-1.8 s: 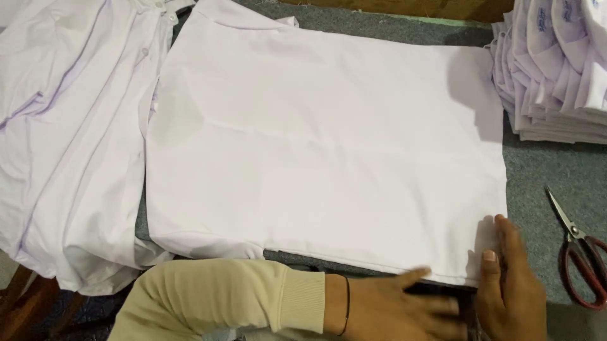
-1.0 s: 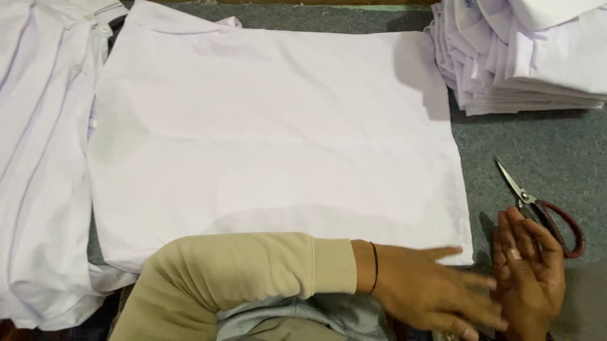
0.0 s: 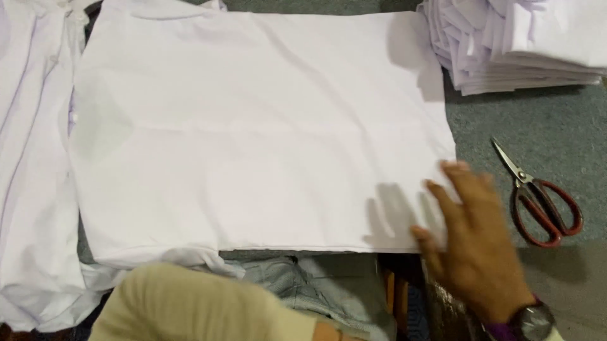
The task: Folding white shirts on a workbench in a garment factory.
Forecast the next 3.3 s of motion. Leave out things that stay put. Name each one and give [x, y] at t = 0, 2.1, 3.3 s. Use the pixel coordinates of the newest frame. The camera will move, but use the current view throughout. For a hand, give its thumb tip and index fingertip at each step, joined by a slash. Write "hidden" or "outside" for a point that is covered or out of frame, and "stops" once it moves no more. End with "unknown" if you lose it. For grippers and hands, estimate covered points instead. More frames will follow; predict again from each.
left hand: [340, 309]/[362, 279] [257, 313]/[279, 298] [219, 295]/[232, 293]
right hand: [413, 227]/[428, 183] [375, 249]/[391, 197] unknown

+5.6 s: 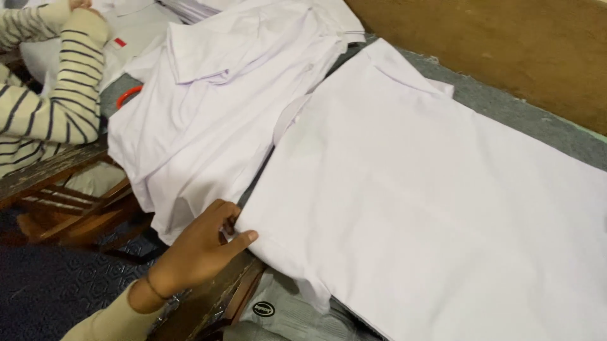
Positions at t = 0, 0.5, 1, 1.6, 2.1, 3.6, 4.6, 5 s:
white short-sleeved shirt: [427, 208] [443, 229] [444, 221] [461, 216] [457, 214] [453, 232] [449, 230] [448, 228]
left hand: [253, 234]/[241, 229] [227, 240]/[243, 238] [252, 201]/[279, 188] [311, 171]/[323, 134] [326, 137]/[327, 108] [285, 183]/[276, 158] [346, 144]/[351, 127] [340, 138]/[348, 120]

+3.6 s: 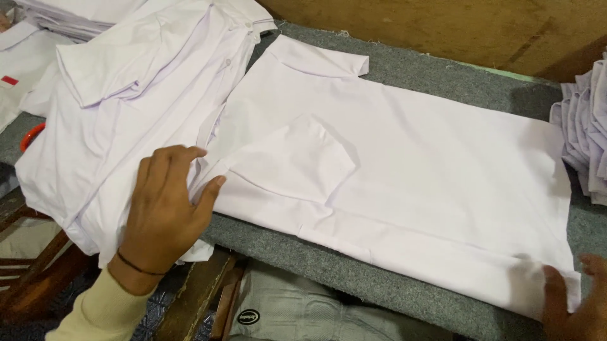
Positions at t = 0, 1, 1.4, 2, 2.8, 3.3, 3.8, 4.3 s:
white short-sleeved shirt: [389, 180] [387, 180] [389, 180] [395, 177] [399, 179] [404, 174] [406, 174] [403, 166]
left hand: [223, 178]/[206, 155] [280, 128]/[279, 109] [271, 122]/[273, 103] [345, 202]/[352, 163] [321, 102]/[324, 87] [303, 103]/[297, 116] [301, 99]/[300, 109] [335, 112]/[335, 87]
right hand: [539, 266]/[561, 251] [420, 281]/[418, 228] [531, 264]/[539, 263] [459, 262]/[477, 225] [417, 202]/[415, 175] [353, 162]/[357, 166] [357, 163]/[359, 161] [319, 206]/[320, 168]

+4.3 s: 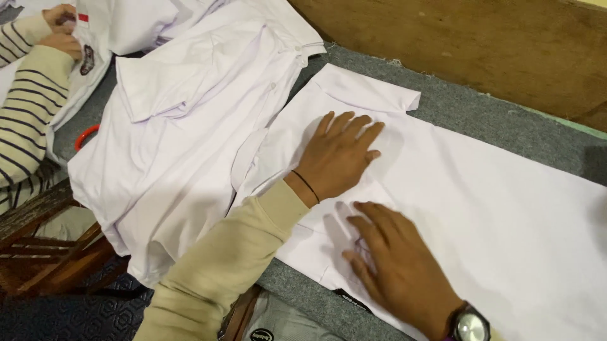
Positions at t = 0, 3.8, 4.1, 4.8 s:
white short-sleeved shirt: [446, 232] [436, 245] [437, 248] [426, 246]
left hand: [375, 151]/[379, 125] [308, 176]/[324, 178] [319, 111]/[323, 95] [288, 107]/[292, 95]

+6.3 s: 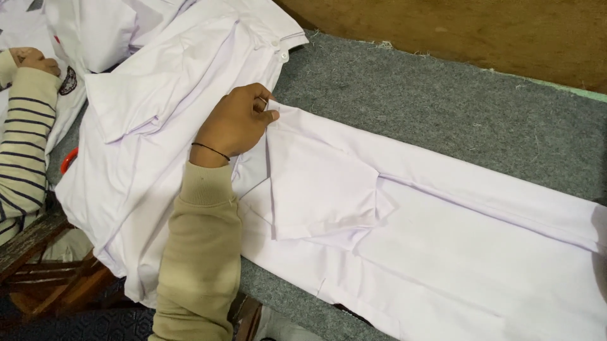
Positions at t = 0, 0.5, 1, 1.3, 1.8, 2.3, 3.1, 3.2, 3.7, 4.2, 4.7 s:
white short-sleeved shirt: [427, 246] [415, 245] [414, 242] [416, 248] [424, 254] [420, 251] [421, 253] [419, 255] [416, 258] [425, 254] [424, 258]
left hand: [270, 111]/[270, 102] [344, 227]/[344, 184] [341, 230]/[344, 226] [312, 134]/[311, 110] [263, 111]/[266, 114] [276, 127]/[280, 118] [275, 124]/[276, 101] [276, 124]/[274, 95] [257, 184]/[293, 161] [276, 226]/[298, 214] [287, 213]/[286, 210]

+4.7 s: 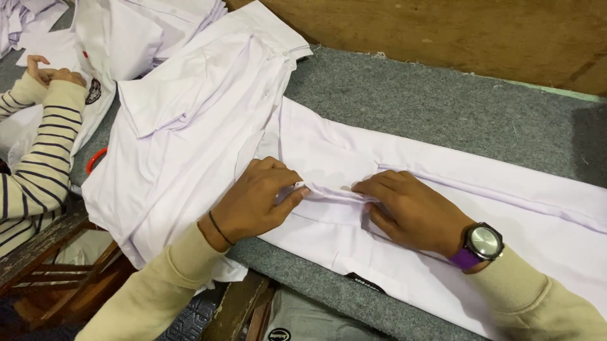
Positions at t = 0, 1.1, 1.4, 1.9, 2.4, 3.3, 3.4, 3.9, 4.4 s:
left hand: [304, 193]/[302, 192] [304, 191]/[299, 194] [311, 171]/[301, 166] [301, 105]/[290, 102] [300, 116]/[300, 91] [276, 195]/[313, 172] [281, 203]/[311, 185] [289, 202]/[300, 195] [301, 185]/[295, 187]
right hand: [369, 207]/[356, 191] [380, 203]/[372, 197] [382, 204]/[376, 196] [528, 163]/[547, 172] [574, 196]/[575, 174] [486, 227]/[480, 197] [434, 215]/[418, 189] [378, 207]/[368, 202] [374, 188]/[365, 179]

